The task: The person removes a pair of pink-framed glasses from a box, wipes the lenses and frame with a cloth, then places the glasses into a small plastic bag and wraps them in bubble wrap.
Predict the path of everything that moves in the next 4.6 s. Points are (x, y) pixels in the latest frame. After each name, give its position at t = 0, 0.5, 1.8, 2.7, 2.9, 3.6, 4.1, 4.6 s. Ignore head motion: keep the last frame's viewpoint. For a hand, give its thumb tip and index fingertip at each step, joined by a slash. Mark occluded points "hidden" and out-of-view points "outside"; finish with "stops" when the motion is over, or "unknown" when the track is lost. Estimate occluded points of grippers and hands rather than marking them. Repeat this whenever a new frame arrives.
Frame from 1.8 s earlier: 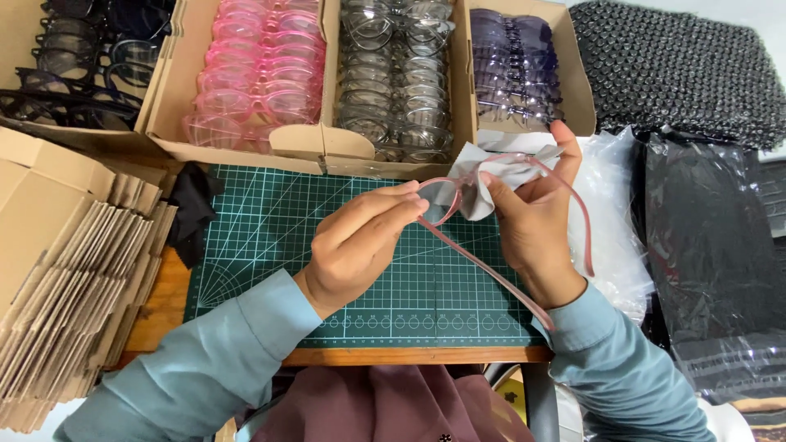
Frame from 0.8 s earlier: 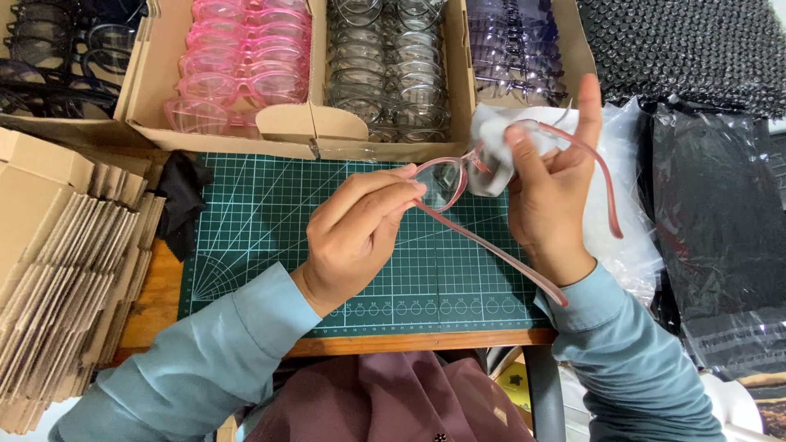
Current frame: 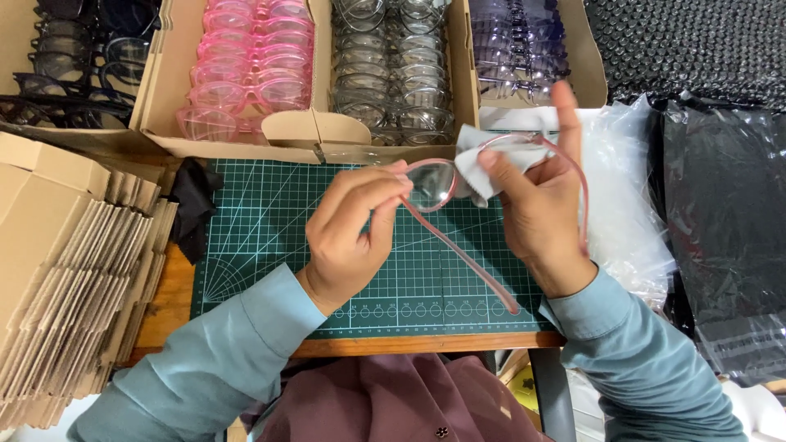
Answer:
pink-framed glasses: (463, 163) (458, 164) (480, 170) (476, 161) (471, 163) (484, 159) (474, 163) (473, 164)
light gray cleaning cloth: (496, 160) (491, 158) (517, 150) (514, 147) (517, 152) (522, 151) (485, 167) (495, 170)
left hand: (390, 191)/(406, 187) (389, 191)/(406, 189) (417, 216)/(427, 215) (408, 205)/(418, 201) (395, 197)/(409, 193) (410, 203)/(420, 203) (413, 207)/(418, 204) (410, 211)/(417, 207)
right hand: (488, 155)/(560, 90) (494, 150)/(550, 91) (540, 132)/(582, 85) (517, 140)/(606, 74) (505, 143)/(603, 76) (527, 138)/(593, 67) (498, 164)/(514, 91) (502, 168)/(520, 87)

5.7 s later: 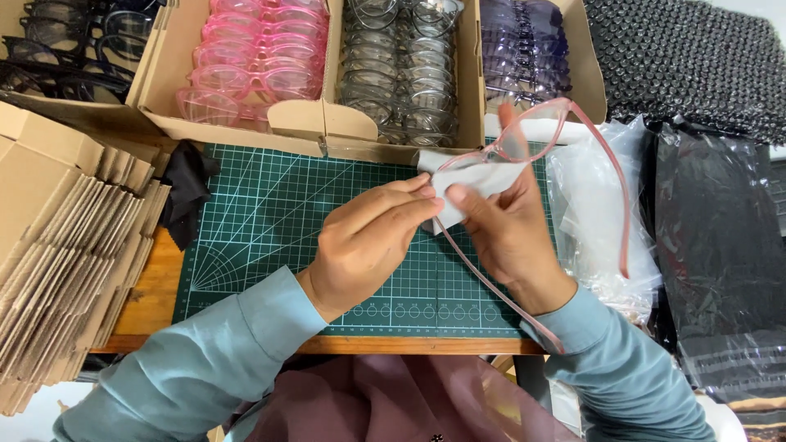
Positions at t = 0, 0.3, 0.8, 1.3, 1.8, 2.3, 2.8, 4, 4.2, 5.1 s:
pink-framed glasses: (493, 150) (501, 143) (499, 143) (495, 143) (502, 145) (497, 144) (463, 120) (461, 131) (465, 139) (455, 155)
light gray cleaning cloth: (469, 183) (472, 172) (478, 172) (475, 177) (482, 176) (473, 182) (463, 180) (470, 201) (492, 208) (672, 118)
left hand: (427, 205)/(436, 204) (436, 215)/(450, 215) (433, 213)/(444, 213) (439, 226)/(448, 219) (449, 218)/(453, 220) (433, 211)/(441, 213) (415, 189)/(422, 191) (418, 203)/(424, 211) (424, 205)/(431, 210) (425, 200)/(427, 196)
right hand: (456, 190)/(501, 111) (463, 175)/(530, 112) (479, 159)/(589, 107) (466, 174)/(549, 112) (480, 162)/(558, 104) (467, 174)/(559, 96) (471, 202)/(609, 134) (459, 212)/(610, 163) (484, 218)/(635, 177) (714, 141)/(703, 104)

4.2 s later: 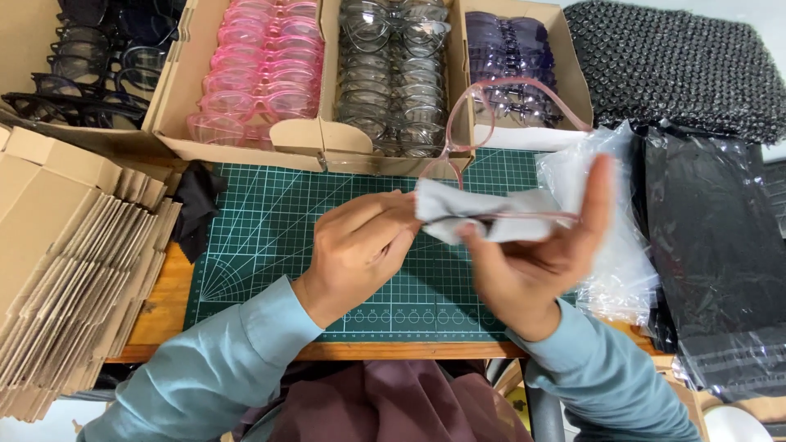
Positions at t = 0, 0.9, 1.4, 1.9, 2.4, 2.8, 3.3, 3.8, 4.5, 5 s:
pink-framed glasses: (451, 149) (442, 164) (466, 180) (485, 194) (476, 200) (481, 210) (473, 190) (474, 191) (474, 204) (464, 209)
light gray cleaning cloth: (479, 211) (640, 122) (519, 128) (550, 134) (529, 141) (524, 133) (537, 113) (517, 126) (507, 148) (535, 178)
left hand: (416, 212)/(422, 216) (416, 207)/(418, 202) (425, 223)/(427, 218) (439, 244)/(444, 237) (437, 239)/(436, 231) (434, 235)/(434, 234) (420, 217)/(421, 216) (424, 221)/(424, 224) (422, 216)/(424, 215) (397, 186)/(405, 166)
right hand: (472, 222)/(607, 177) (679, 141)/(669, 108) (516, 139)/(539, 101) (560, 132)/(584, 108) (529, 135)/(539, 111) (507, 151)/(535, 108) (544, 140)/(571, 85) (524, 150)/(545, 88) (517, 148)/(534, 104) (557, 193)/(533, 170)

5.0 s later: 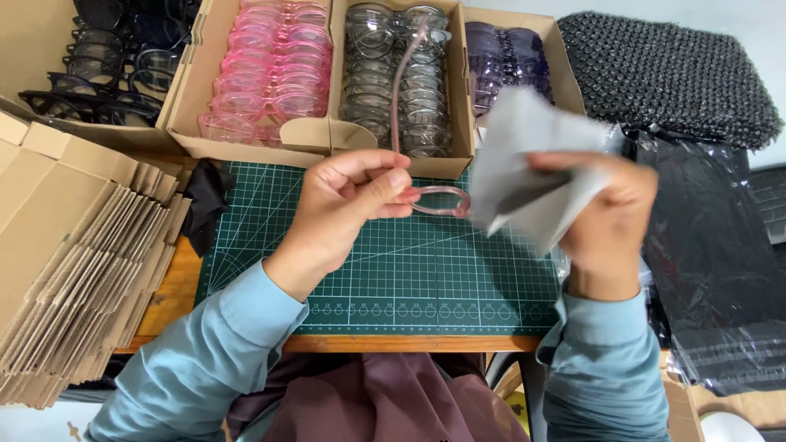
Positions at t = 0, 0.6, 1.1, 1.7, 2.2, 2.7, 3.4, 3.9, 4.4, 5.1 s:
pink-framed glasses: (464, 201) (502, 190) (512, 167) (489, 171) (494, 176) (491, 174) (490, 174) (485, 176) (461, 140) (463, 139)
light gray cleaning cloth: (531, 169) (549, 180) (574, 137) (540, 164) (536, 173) (533, 171) (529, 168) (533, 162) (573, 142) (475, 194)
left hand: (401, 178)/(408, 161) (431, 208)/(433, 190) (441, 220)/(441, 176) (422, 199)/(415, 177) (428, 206)/(421, 190) (425, 204)/(417, 187) (418, 201)/(411, 185) (418, 204)/(411, 189) (393, 177)/(385, 160) (397, 180)/(389, 166)
right hand: (550, 182)/(528, 163) (552, 186)/(578, 116) (568, 143)/(574, 108) (530, 158)/(624, 86) (530, 168)/(621, 86) (529, 162)/(614, 86) (529, 170)/(592, 79) (525, 159)/(583, 83) (575, 138)/(593, 124) (493, 166)/(481, 167)

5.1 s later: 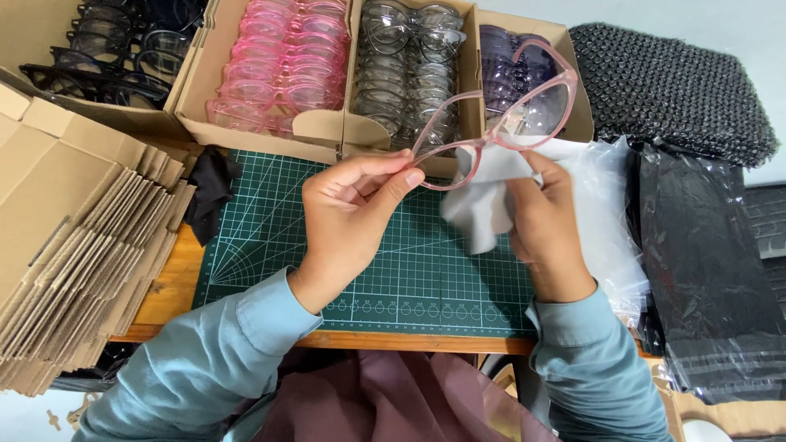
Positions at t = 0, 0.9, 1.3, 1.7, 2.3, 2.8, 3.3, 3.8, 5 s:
pink-framed glasses: (485, 140) (517, 157) (521, 158) (526, 156) (521, 154) (529, 163) (510, 154) (512, 159) (427, 160)
light gray cleaning cloth: (486, 196) (512, 181) (503, 169) (508, 168) (510, 158) (506, 177) (490, 168) (501, 166) (544, 182)
left hand: (415, 178)/(408, 163) (445, 208)/(439, 194) (451, 212)/(447, 197) (446, 206)/(447, 191) (444, 203)/(443, 190) (447, 207)/(448, 194) (438, 203)/(437, 188) (439, 199)/(432, 168) (364, 144)/(361, 125)
right hand: (506, 169)/(495, 169) (484, 186)/(525, 163) (486, 177)/(520, 141) (487, 179)/(534, 127) (497, 173)/(541, 120) (480, 182)/(539, 130) (463, 194)/(532, 117) (477, 191)/(537, 133) (543, 177)/(543, 164)

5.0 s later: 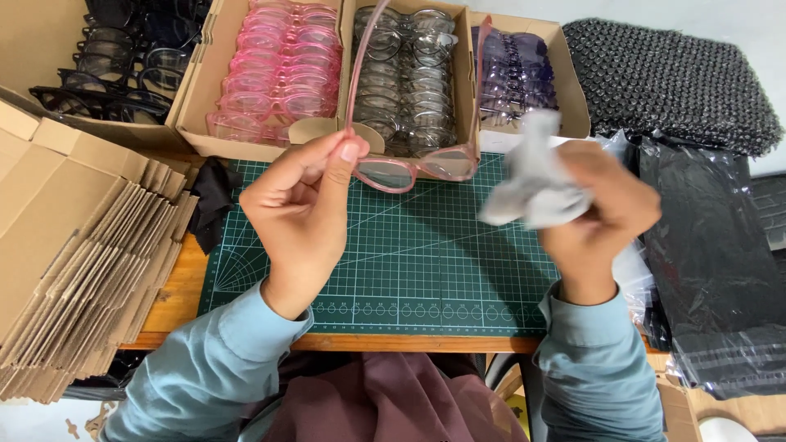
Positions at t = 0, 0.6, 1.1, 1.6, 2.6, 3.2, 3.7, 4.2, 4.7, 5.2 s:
pink-framed glasses: (416, 165) (454, 208) (445, 208) (438, 181) (446, 196) (451, 199) (426, 170) (417, 160) (436, 162) (441, 142)
light gray cleaning cloth: (534, 182) (544, 147) (532, 150) (520, 186) (602, 172) (519, 211) (665, 148) (456, 216) (447, 219) (447, 219)
left hand: (354, 152)/(350, 134) (415, 200)/(419, 186) (406, 189)/(405, 178) (391, 184)/(383, 168) (446, 221)/(442, 212) (448, 226)/(446, 218) (402, 185)/(400, 173) (364, 152)/(371, 142) (363, 153)/(378, 140) (356, 152)/(371, 153)
right hand: (533, 177)/(533, 164) (546, 141)/(531, 137) (532, 142)/(512, 157) (523, 185)/(500, 177) (592, 196)/(602, 141) (510, 214)/(502, 216) (623, 155)/(626, 150) (472, 234)/(456, 189) (504, 157)/(503, 155) (516, 160)/(517, 151)

